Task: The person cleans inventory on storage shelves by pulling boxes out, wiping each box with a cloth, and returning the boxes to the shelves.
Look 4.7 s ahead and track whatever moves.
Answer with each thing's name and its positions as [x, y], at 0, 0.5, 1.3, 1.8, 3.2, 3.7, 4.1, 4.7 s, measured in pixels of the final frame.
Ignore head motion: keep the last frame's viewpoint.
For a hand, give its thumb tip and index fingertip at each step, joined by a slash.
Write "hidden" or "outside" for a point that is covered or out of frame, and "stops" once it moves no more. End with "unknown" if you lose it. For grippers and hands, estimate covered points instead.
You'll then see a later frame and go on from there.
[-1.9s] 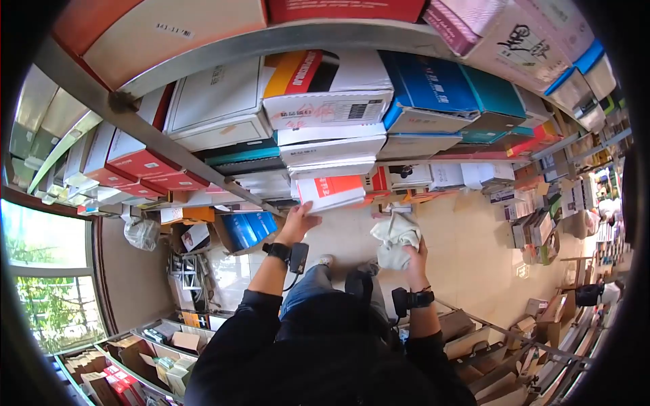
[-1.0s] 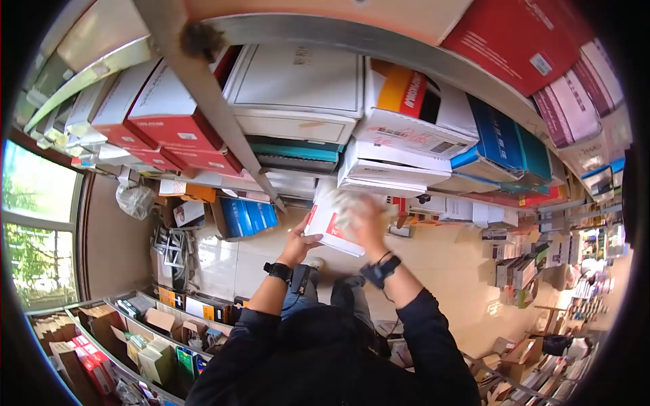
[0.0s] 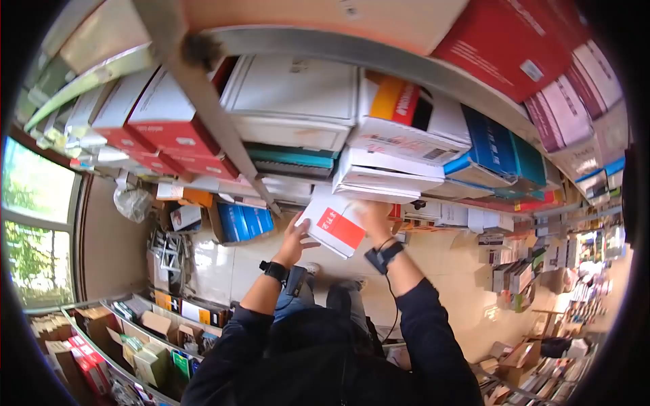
pale wiping cloth: [368, 210] [393, 211] [397, 208] [369, 226] [398, 237] [423, 217] [414, 242] [397, 228]
white box with orange-red patch: [335, 222] [338, 215] [323, 222] [332, 224] [404, 218] [397, 235] [416, 227] [409, 237]
left hand: [308, 222]/[305, 213] [303, 216]/[306, 219] [295, 221]/[304, 226] [312, 225]/[323, 228] [389, 248]/[375, 219] [380, 257]/[376, 235] [383, 259]/[391, 245] [378, 267]/[396, 267]
right hand: [352, 211]/[350, 201] [386, 219]/[390, 210] [380, 220]/[392, 207] [356, 259]/[367, 245] [401, 239]/[405, 230] [410, 236]/[422, 225] [410, 266]/[420, 252] [402, 245]/[403, 231]

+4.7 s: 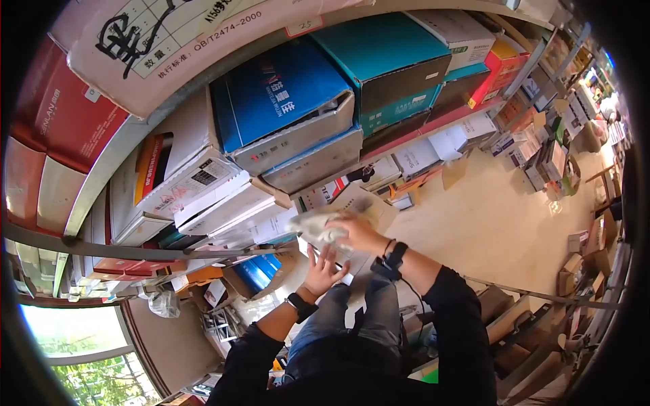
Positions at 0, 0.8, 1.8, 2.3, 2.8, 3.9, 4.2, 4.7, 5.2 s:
pale wiping cloth: [320, 226] [409, 206] [415, 253] [440, 249] [384, 271] [396, 260] [370, 258] [300, 239] [334, 251]
white box with orange-red patch: [350, 223] [348, 226] [374, 176] stops
white box with green label: [272, 225] [272, 225] [272, 225] [272, 225] [272, 225] [272, 225] [272, 225] [281, 228] [317, 216]
left hand: [336, 269]/[350, 262] [337, 265]/[339, 253] [354, 176]/[359, 177] [347, 190]/[357, 201] [307, 232]/[317, 232] [326, 210]/[335, 211] [306, 251]/[312, 244] [260, 239]/[256, 232] [291, 238]/[289, 231]
right hand: [338, 240]/[328, 225] [410, 221]/[410, 209] [429, 244]/[426, 234] [451, 245]/[448, 237] [399, 261]/[396, 255] [402, 262]/[401, 252] [373, 258]/[373, 246] [301, 239]/[305, 215] [336, 253]/[346, 232]

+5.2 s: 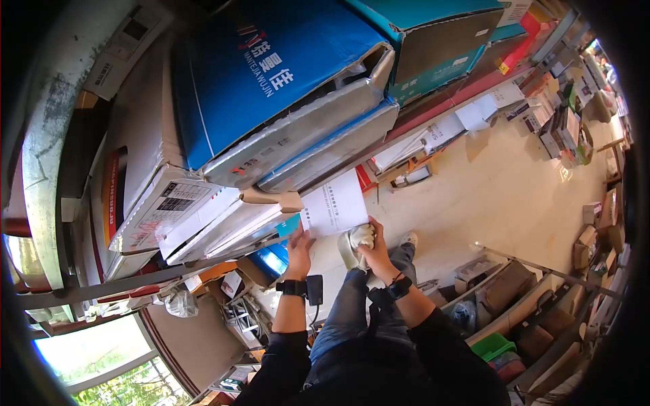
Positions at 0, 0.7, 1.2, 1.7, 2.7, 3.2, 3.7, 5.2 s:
pale wiping cloth: [355, 245] [323, 223] [332, 212] [336, 203] [364, 180] [359, 177] [341, 184] [349, 188]
white box with green label: [333, 204] [337, 196] [336, 190] [316, 214] [308, 231] [313, 215] [312, 220] [317, 226]
left hand: [306, 232]/[302, 222] [311, 229]/[317, 218] [326, 236]/[328, 225] [314, 235]/[322, 226] [282, 246]/[293, 238] [278, 239]/[291, 234] [278, 242]/[289, 237] [294, 242]/[313, 237]
right hand: [359, 246]/[368, 221] [319, 236]/[309, 222] [326, 239]/[311, 228] [330, 227]/[315, 222] [324, 202]/[320, 192] [358, 163]/[353, 169] [331, 168]/[331, 157] [339, 215]/[342, 195]

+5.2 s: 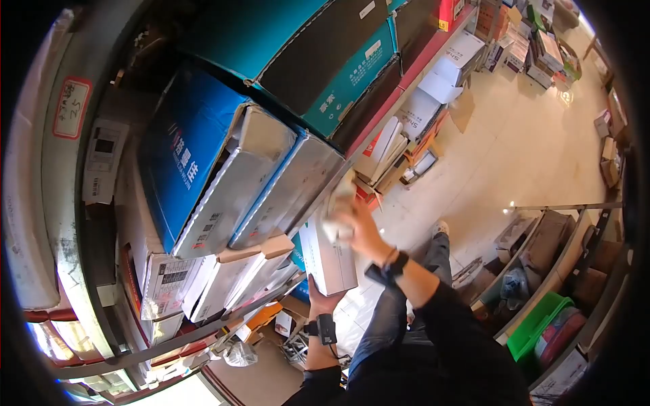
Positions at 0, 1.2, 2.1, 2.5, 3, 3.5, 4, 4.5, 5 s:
pale wiping cloth: [338, 211] [410, 251] [436, 272] [420, 284] [421, 289] [418, 284] [404, 258] [338, 230] [324, 262]
white box with green label: [327, 254] [335, 209] [332, 212] [332, 212] [332, 212] [332, 212] hidden hidden hidden
white box picturing a woman: hidden hidden hidden [279, 274] [274, 276] [272, 281] [331, 238] [331, 244] [334, 229]
left hand: [312, 273]/[329, 264] [331, 224]/[341, 218] [270, 313]/[275, 304] [250, 273]/[268, 265] [246, 274]/[258, 263] [256, 287]/[263, 278] [322, 282]/[324, 264] [333, 284]/[333, 268] [320, 276]/[317, 259]
right hand: [339, 239]/[332, 220] [414, 259]/[413, 240] [443, 263]/[442, 248] [425, 277]/[428, 256] [428, 284]/[430, 266] [424, 278]/[426, 260] [407, 262]/[408, 241] [324, 263]/[319, 257] [320, 297]/[308, 282]

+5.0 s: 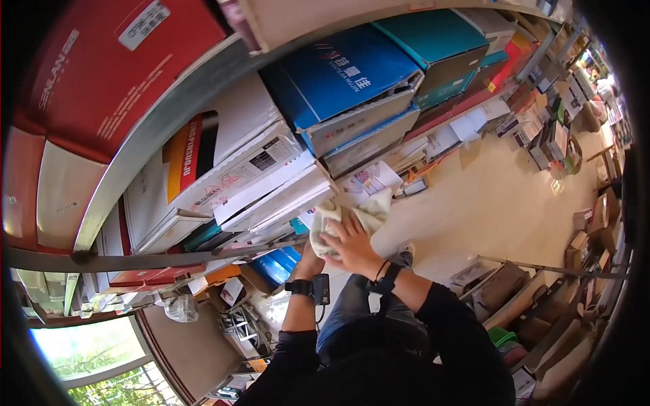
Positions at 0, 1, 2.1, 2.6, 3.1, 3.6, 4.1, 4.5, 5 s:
pale wiping cloth: [345, 220] [374, 177] [416, 226] [403, 175] [398, 229] [343, 209] [335, 217] [391, 173] [365, 196]
left hand: [327, 237]/[325, 223] [320, 236]/[310, 220] [309, 220]/[313, 217] [311, 225]/[311, 217] [312, 226]/[313, 218] [314, 230]/[312, 220] [318, 233]/[316, 224] [317, 228]/[312, 218] [314, 228]/[314, 217]
right hand: [330, 253]/[325, 234] [371, 170]/[375, 161] [429, 221]/[418, 214] [405, 161]/[397, 164] [398, 227]/[396, 217] [341, 222]/[338, 205] [317, 232]/[313, 218] [369, 191]/[372, 177] [352, 217]/[348, 203]

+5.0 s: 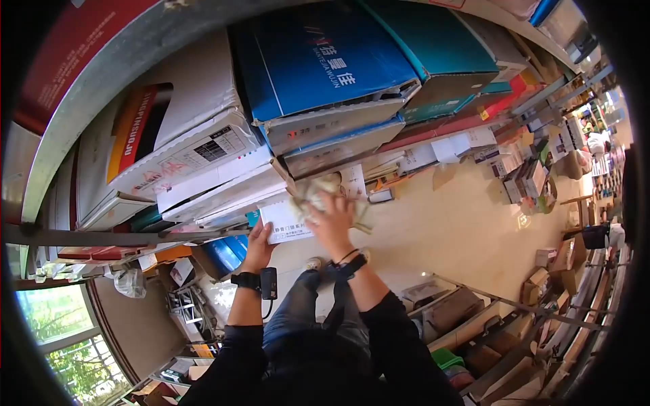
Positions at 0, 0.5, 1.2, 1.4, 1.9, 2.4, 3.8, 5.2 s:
pale wiping cloth: [327, 201] [299, 217] [293, 223] [315, 209] [384, 226] [306, 232] [346, 219] [336, 197]
white box picturing a woman: [312, 206] [318, 202] [319, 202] [315, 201] [323, 207] [325, 196] [321, 203] [311, 216]
left hand: [268, 225]/[270, 213] [267, 226]/[273, 216] [268, 227]/[259, 208] [251, 219]/[266, 208] [280, 227]/[284, 218] [277, 228]/[287, 220] [292, 225]/[315, 223] [299, 231]/[305, 219]
right hand: [309, 221]/[308, 205] [269, 237]/[266, 220] [295, 245]/[290, 230] [322, 235]/[319, 222] [384, 244]/[397, 231] [295, 273]/[295, 265] [345, 214]/[330, 209] [310, 218]/[309, 195]

